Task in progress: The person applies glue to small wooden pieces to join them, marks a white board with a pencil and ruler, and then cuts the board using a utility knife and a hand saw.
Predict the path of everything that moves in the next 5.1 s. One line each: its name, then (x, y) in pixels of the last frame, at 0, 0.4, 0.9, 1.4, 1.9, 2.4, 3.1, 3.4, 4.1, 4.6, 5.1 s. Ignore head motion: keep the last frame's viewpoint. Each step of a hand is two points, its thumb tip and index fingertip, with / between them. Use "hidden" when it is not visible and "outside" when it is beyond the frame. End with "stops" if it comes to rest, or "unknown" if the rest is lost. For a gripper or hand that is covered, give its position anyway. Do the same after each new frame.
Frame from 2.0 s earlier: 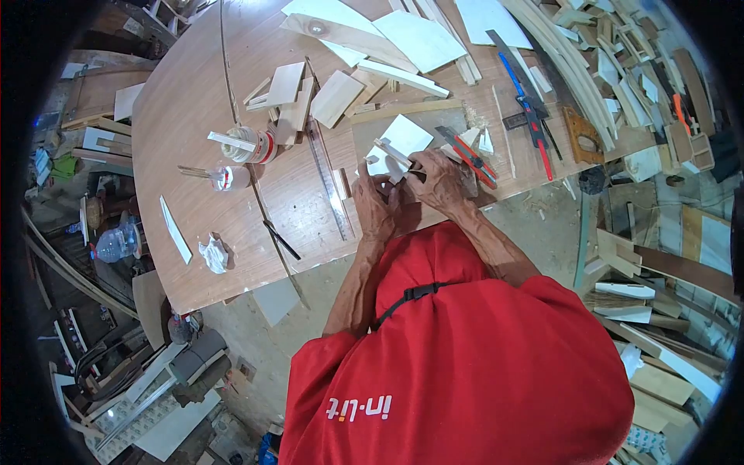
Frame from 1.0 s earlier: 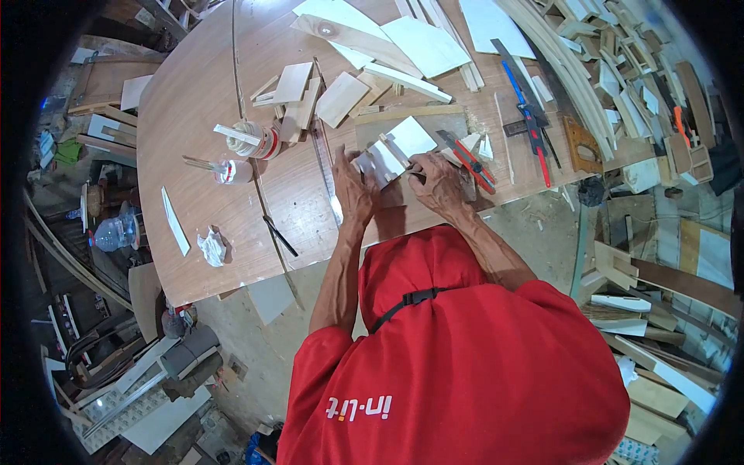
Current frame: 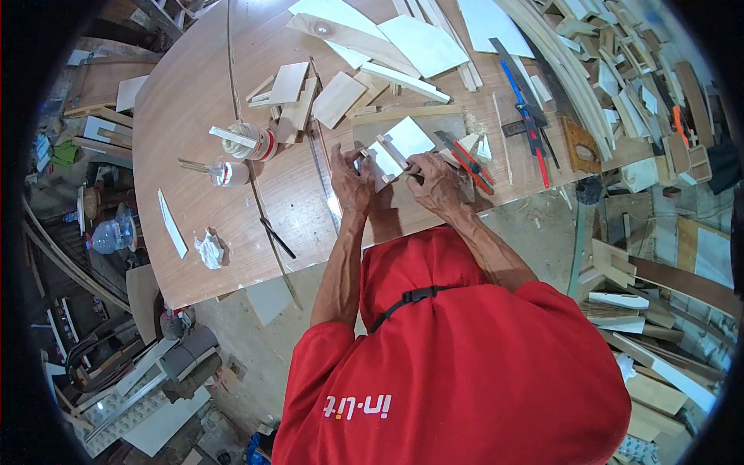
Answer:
left hand: (367, 161)/(338, 143) (367, 162)/(340, 141) (363, 174)/(337, 151) (398, 174)/(380, 134) (400, 177)/(377, 135) (368, 141)/(382, 117) (379, 194)/(349, 144) (365, 184)/(334, 142) (333, 147)/(320, 122) (355, 105)/(345, 90) (348, 123)/(342, 114)
right hand: (412, 178)/(413, 165) (410, 176)/(414, 164) (410, 175)/(414, 163) (411, 177)/(414, 162) (407, 172)/(414, 161) (404, 174)/(412, 165) (411, 178)/(414, 161) (424, 175)/(425, 161) (423, 153)/(425, 138) (472, 113)/(473, 117) (479, 94)/(478, 90)

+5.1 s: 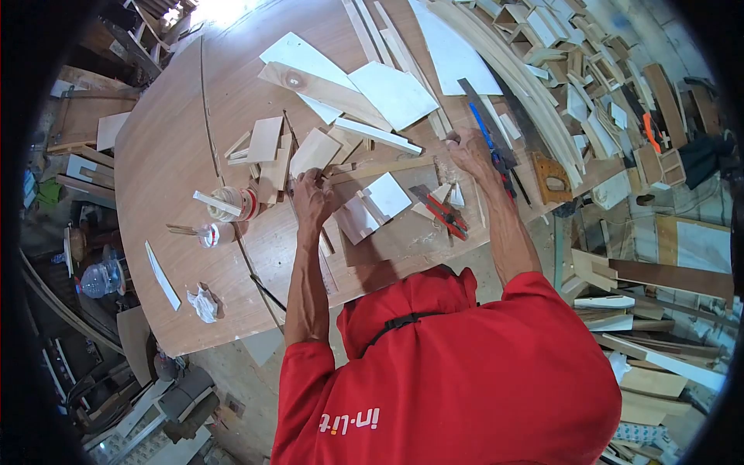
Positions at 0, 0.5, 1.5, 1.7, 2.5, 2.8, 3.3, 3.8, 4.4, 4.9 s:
large white angled board: (393, 95) (393, 95) (393, 95) (393, 95) (393, 93) (388, 89) (345, 238) (351, 261) (366, 272) (369, 274)
triangular wood piece: (435, 198) (435, 198) (430, 164) stops
left hand: (326, 183)/(319, 173) (323, 190)/(318, 178) (326, 201)/(316, 189) (322, 202)/(312, 191) (319, 214)/(308, 204) (319, 203)/(308, 190) (333, 216)/(321, 202) (342, 236)/(334, 228) (356, 249)/(353, 247) (358, 251)/(358, 251)
right hand: (450, 141)/(449, 136) (479, 144)/(477, 142) (451, 158)/(450, 154) (454, 156)/(458, 148) (412, 117)/(427, 114) (412, 111)/(411, 107) (377, 228)/(367, 220) (392, 265)/(391, 266) (408, 273)/(408, 276) (412, 276)/(411, 276)

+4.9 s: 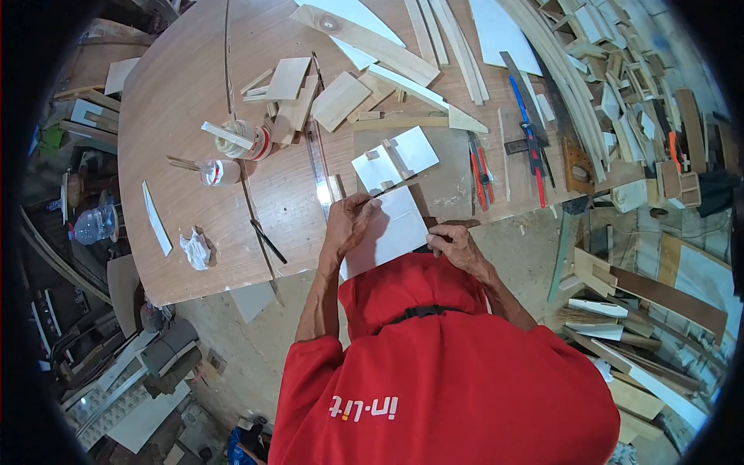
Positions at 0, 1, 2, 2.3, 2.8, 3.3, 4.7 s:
left hand: (376, 203)/(374, 205) (359, 202)/(361, 206) (363, 201)/(364, 206) (369, 199)/(369, 203) (371, 198)/(370, 203) (371, 198)/(370, 202) (373, 190)/(375, 192)
right hand: (429, 239)/(427, 239) (427, 185)/(428, 185) (408, 174)/(414, 177) (411, 171)/(416, 174) (407, 175)/(414, 175) (407, 175)/(415, 175) (415, 181)/(414, 178)

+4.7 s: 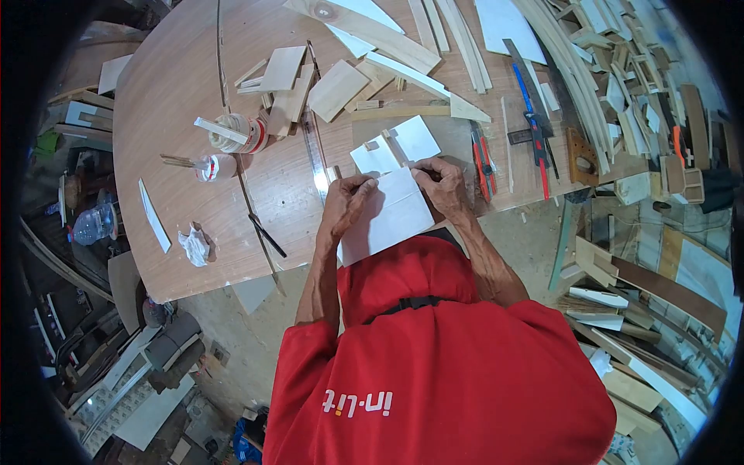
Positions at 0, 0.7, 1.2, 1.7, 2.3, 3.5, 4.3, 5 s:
large white angled board: (387, 215) (386, 213) (386, 214) (386, 214) (387, 215) (282, 301) (291, 268) (379, 223)
black pen: (267, 235) (267, 235) (267, 235) (267, 235) (267, 235) (267, 235) (324, 216) (465, 169)
left hand: (373, 182)/(375, 184) (373, 182)/(376, 184) (373, 182)/(376, 183) (372, 182)/(375, 184) (371, 182)/(375, 186) (255, 282)/(261, 284) (263, 246)/(270, 246) (365, 192)/(368, 194)
right hand: (416, 173)/(415, 169) (417, 172)/(416, 168) (417, 172)/(416, 168) (416, 172)/(415, 168) (479, 148)/(475, 153) (271, 238)/(273, 225) (319, 208)/(311, 195) (473, 167)/(458, 154)

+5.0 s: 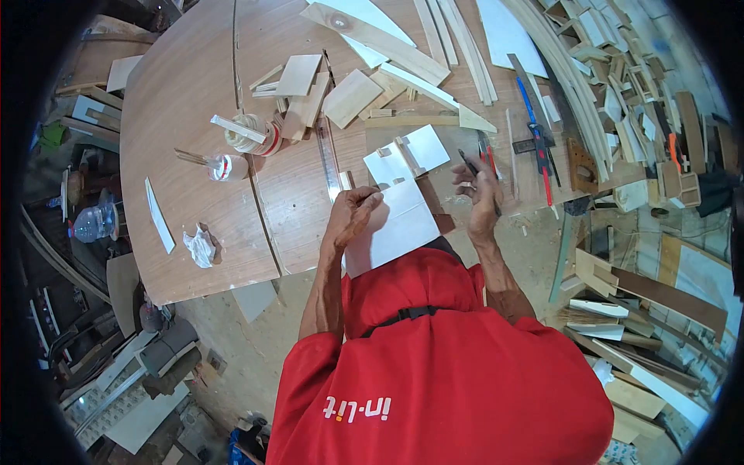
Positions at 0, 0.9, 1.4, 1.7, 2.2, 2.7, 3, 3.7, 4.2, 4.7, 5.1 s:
black pen: (474, 174) (455, 201) (455, 206) (454, 206) (453, 206) (453, 206) (454, 206) (459, 191) (432, 201) stops
right hand: (482, 172)/(468, 160) (444, 186)/(439, 170) (442, 185)/(434, 168) (440, 185)/(433, 168) (439, 187)/(431, 171) (439, 187)/(432, 172) (440, 187)/(432, 171) (452, 177)/(441, 162) (412, 193)/(411, 186) stops

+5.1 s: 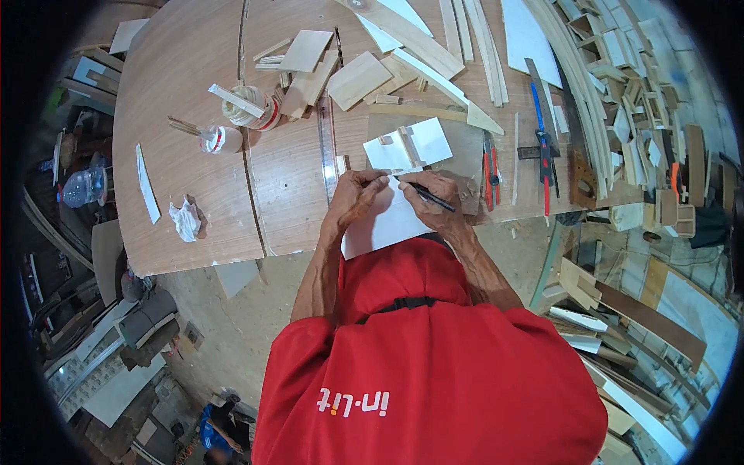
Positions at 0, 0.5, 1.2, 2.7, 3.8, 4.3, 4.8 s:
large white angled board: (387, 216) (387, 217) (385, 206) (365, 109) (349, 112) (348, 117) (348, 119)
black pen: (427, 194) (429, 195) (461, 196) (454, 134) (441, 139) (439, 144) (435, 146)
left hand: (385, 179)/(386, 177) (385, 180)/(386, 177) (375, 173)/(378, 173) (363, 135)/(360, 131) (355, 133)/(352, 126) (355, 135)/(352, 129) (351, 138)/(356, 135)
right hand: (408, 187)/(406, 179) (408, 186)/(405, 179) (441, 175)/(438, 167) (423, 118)/(424, 107) (422, 122)/(419, 113) (421, 127)/(417, 118) (419, 134)/(413, 120)

